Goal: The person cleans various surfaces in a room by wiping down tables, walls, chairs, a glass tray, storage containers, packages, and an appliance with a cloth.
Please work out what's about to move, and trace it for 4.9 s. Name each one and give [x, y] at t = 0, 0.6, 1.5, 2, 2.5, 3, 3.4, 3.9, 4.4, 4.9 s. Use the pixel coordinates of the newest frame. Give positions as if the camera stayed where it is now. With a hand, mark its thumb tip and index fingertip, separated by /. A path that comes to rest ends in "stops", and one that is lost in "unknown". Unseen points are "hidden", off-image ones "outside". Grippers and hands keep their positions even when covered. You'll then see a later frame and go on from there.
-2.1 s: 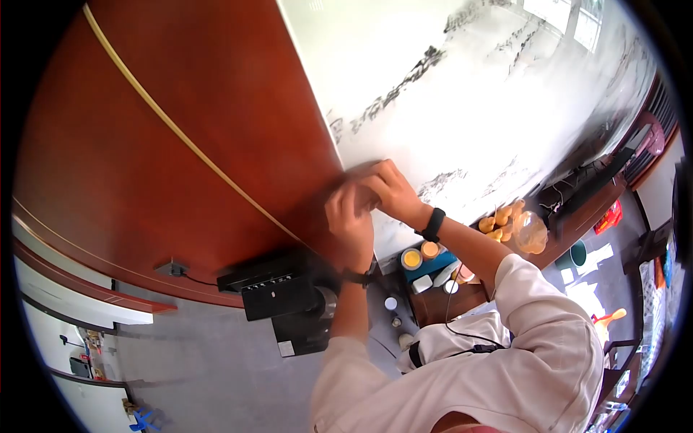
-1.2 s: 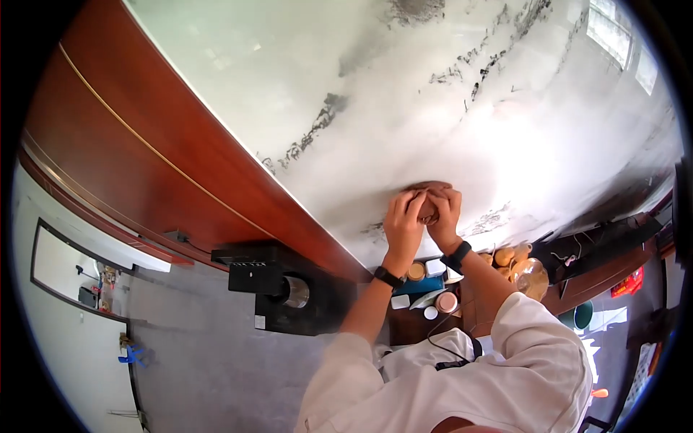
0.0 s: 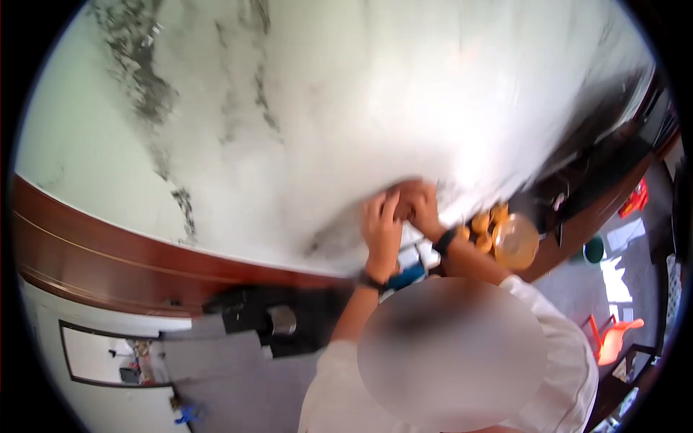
brown cloth: [406, 198] [428, 136] [408, 189] [356, 180] [353, 224] [266, 243] [315, 223] [277, 254] [200, 259] [258, 270]
left hand: [393, 213]/[398, 197] [416, 160]/[420, 129] [399, 209]/[398, 183] [350, 196]/[340, 171] [347, 237]/[340, 219] [267, 253]/[254, 237] [299, 236]/[294, 221] [270, 264]/[261, 252] [208, 267]/[191, 258] [259, 278]/[250, 270]
right hand: [399, 207]/[401, 198] [424, 145]/[425, 125] [405, 191]/[403, 179] [348, 180]/[345, 168] [350, 221]/[354, 213] [268, 249]/[254, 237] [315, 221]/[317, 212] [287, 254]/[270, 246] [206, 262]/[188, 260] [266, 270]/[249, 267]

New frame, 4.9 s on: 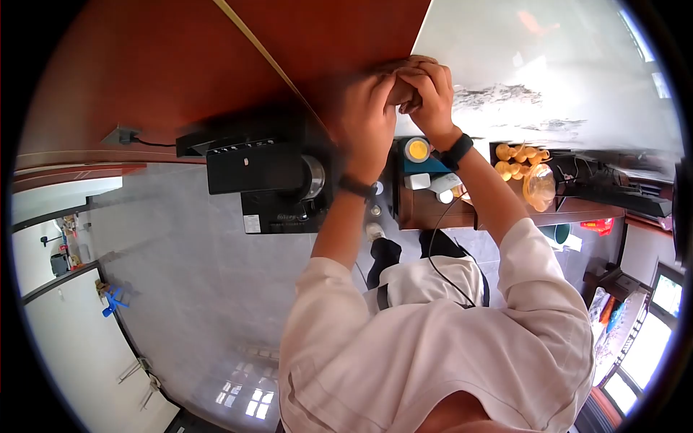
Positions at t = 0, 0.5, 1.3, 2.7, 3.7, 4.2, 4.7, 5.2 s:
brown cloth: [403, 84] [404, 82] [388, 129] [469, 124] [417, 225] [419, 203] [417, 201] [444, 226]
left hand: [384, 99]/[392, 78] [381, 92]/[392, 72] [382, 134]/[379, 123] [453, 123]/[466, 114] [413, 231]/[414, 222] [415, 206]/[417, 197] [417, 203]/[419, 197] [444, 224]/[447, 219]
right hand: [403, 90]/[399, 71] [403, 85]/[400, 67] [389, 136]/[386, 122] [462, 122]/[472, 114] [419, 230]/[418, 220] [418, 206]/[421, 198] [418, 204]/[420, 199] [445, 224]/[448, 220]

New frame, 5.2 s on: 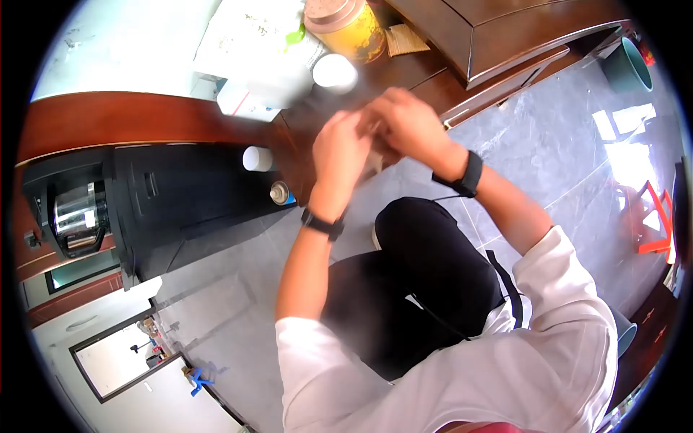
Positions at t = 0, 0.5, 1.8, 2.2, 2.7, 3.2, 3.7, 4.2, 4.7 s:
brown cloth: [377, 135] [397, 142] [341, 178] [384, 127] [363, 136] [358, 129] [387, 92] [395, 145] [384, 294]
white pouch with green leaf print: [260, 45] [260, 45] [260, 45] [260, 45] [260, 45] [241, 42] [219, 150] [244, 199] [355, 187]
left hand: [369, 130]/[367, 115] [394, 147]/[395, 135] [351, 181]/[343, 173] [377, 126]/[378, 115] [309, 111]/[299, 99] [209, 59]/[213, 62] [189, 199]/[196, 167] [241, 279]/[269, 205] [391, 240]/[418, 222]
right hand: [378, 130]/[371, 116] [406, 148]/[396, 134] [350, 173]/[350, 162] [392, 121]/[383, 112] [382, 131]/[375, 117] [373, 137]/[363, 115] [397, 115]/[396, 88] [388, 167]/[392, 145] [391, 284]/[381, 271]

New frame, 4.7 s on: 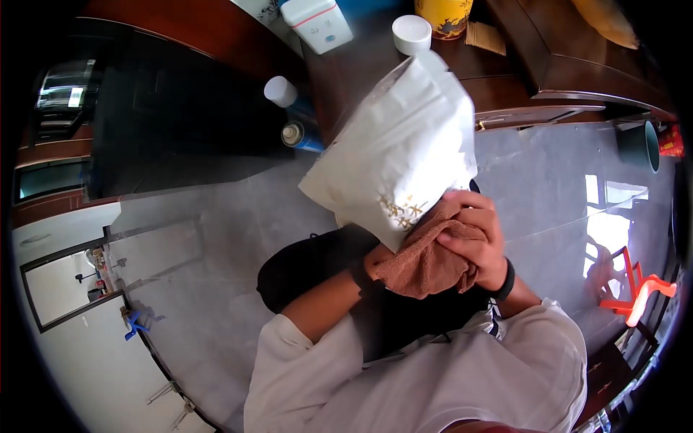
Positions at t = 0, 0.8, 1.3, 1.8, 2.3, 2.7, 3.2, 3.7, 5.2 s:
brown cloth: [431, 258] [465, 190] [466, 245] [455, 232] [444, 221] [447, 179] [421, 206] [407, 217] [463, 168]
white pouch with green leaf print: [395, 146] [375, 157] [444, 178] [484, 293] [365, 142] [381, 140] [366, 126] [352, 130] [451, 82]
left hand: [421, 209]/[450, 200] [435, 240]/[440, 210] [450, 220]/[446, 174] [478, 243]/[453, 152] [445, 245]/[443, 204] [455, 228]/[453, 199] [452, 218]/[447, 192] [442, 220]/[431, 187] [448, 180]/[448, 162]
right hand: [437, 249]/[439, 229] [453, 193]/[471, 167] [449, 233]/[464, 207] [451, 236]/[463, 218] [436, 226]/[451, 194] [453, 187]/[455, 158] [437, 208]/[436, 181] [418, 241]/[420, 191] [457, 190]/[471, 146]

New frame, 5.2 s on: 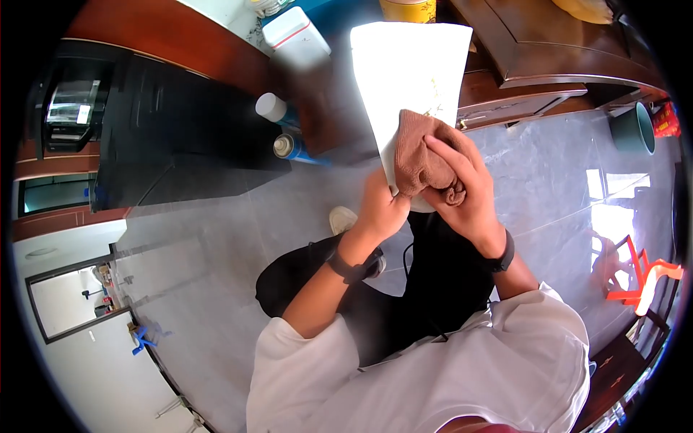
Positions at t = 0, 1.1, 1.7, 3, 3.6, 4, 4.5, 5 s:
brown cloth: [426, 159] [416, 172] [468, 105] [432, 89] [433, 88] [433, 87] [448, 84] [409, 190]
white pouch with green leaf print: [409, 81] [406, 78] outside outside outside stops
white tea tin with red stripe: [297, 40] [297, 40] [297, 40] [297, 40] [297, 40] [285, 37] [301, 103] [369, 130]
left hand: [417, 174]/[416, 157] [376, 164]/[375, 154] [282, 40]/[276, 37] outside outside [308, 31]/[245, 34] [269, 91]/[250, 65] [363, 146]/[350, 91]
right hand: [425, 182]/[427, 136] [419, 201]/[421, 156] [461, 131]/[471, 98] [436, 108]/[441, 79] [437, 107]/[442, 79] [436, 106]/[441, 77] [440, 102]/[445, 70] [390, 222]/[409, 160]

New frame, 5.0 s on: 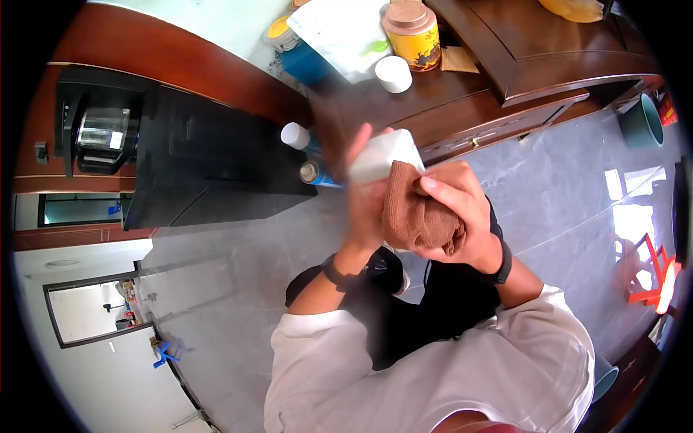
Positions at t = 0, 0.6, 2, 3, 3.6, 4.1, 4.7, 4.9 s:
brown cloth: [417, 211] [424, 226] [429, 228] [458, 139] [441, 198] [454, 192] [429, 218] [449, 200]
white tea tin with red stripe: [384, 160] [369, 189] [418, 188] [428, 205] [375, 188] [396, 195] [372, 158] [379, 155]
left hand: [379, 176]/[366, 126] [354, 202]/[337, 132] [432, 226]/[390, 149] [379, 190]/[375, 130] [339, 170]/[339, 136] [353, 169]/[360, 133] [320, 158]/[331, 139] [323, 157]/[330, 137]
right hand: [404, 238]/[415, 187] [409, 244]/[419, 209] [435, 239]/[426, 219] [458, 135]/[439, 129] [436, 215]/[436, 195] [444, 217]/[447, 188] [410, 224]/[426, 205] [427, 204]/[438, 183]

